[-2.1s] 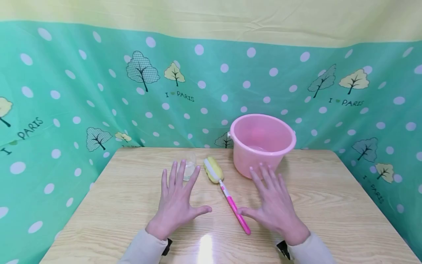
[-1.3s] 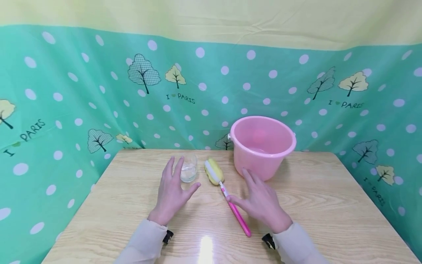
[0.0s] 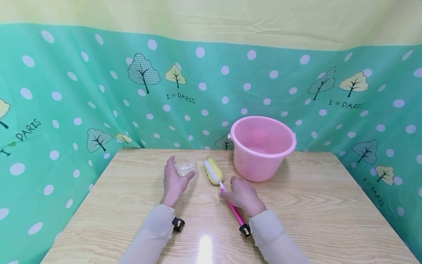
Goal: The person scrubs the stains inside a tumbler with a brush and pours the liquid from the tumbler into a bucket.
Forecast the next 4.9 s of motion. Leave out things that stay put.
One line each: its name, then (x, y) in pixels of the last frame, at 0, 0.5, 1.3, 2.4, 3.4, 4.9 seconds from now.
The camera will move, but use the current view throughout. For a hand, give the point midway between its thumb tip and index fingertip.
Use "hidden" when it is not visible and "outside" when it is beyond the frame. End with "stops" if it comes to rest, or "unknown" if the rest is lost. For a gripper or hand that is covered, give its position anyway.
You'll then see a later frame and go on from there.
sponge brush with pink handle: (226, 194) (225, 193) (235, 181) (232, 174) (226, 176) (224, 163)
right hand: (223, 192) (223, 197) (232, 188) (227, 176) (219, 177) (215, 166)

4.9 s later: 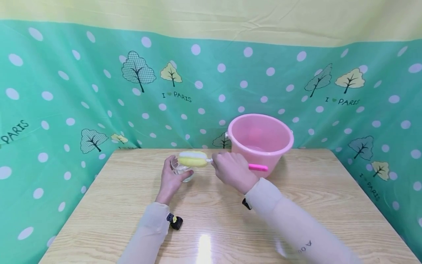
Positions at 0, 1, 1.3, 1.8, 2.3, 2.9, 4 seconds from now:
sponge brush with pink handle: (222, 163) (205, 146) (196, 144) (192, 143) (184, 145) stops
right hand: (213, 165) (201, 151) (193, 148) (189, 150) (181, 152) stops

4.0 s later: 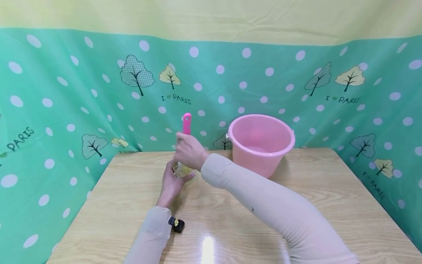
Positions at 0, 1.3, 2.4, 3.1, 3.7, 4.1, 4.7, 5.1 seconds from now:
right hand: (183, 153) (185, 156) (183, 159) (180, 159) (182, 160) (176, 161) (178, 156) (181, 158)

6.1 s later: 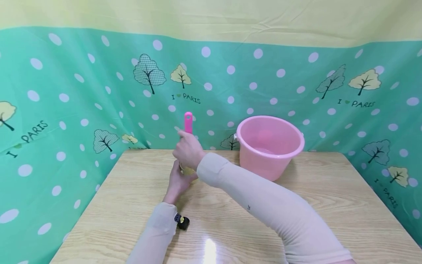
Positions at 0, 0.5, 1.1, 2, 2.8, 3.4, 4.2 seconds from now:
sponge brush with pink handle: (189, 144) (196, 144) (195, 145) (196, 146) (207, 149) (215, 157) (218, 162)
right hand: (184, 156) (190, 153) (189, 159) (191, 158) (202, 157) (208, 161) (212, 165)

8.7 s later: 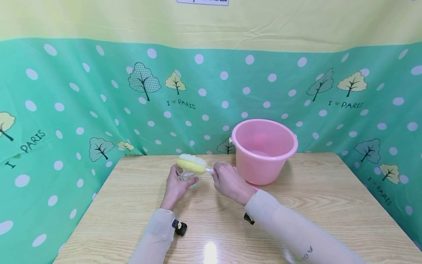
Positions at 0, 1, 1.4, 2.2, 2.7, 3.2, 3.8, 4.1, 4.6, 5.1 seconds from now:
sponge brush with pink handle: (217, 173) (226, 175) (230, 175) (236, 179) (237, 181) (238, 183) (238, 185) (237, 187) (238, 189) (237, 190)
right hand: (212, 176) (221, 178) (225, 179) (231, 183) (233, 185) (234, 186) (234, 189) (234, 190) (234, 192) (234, 195)

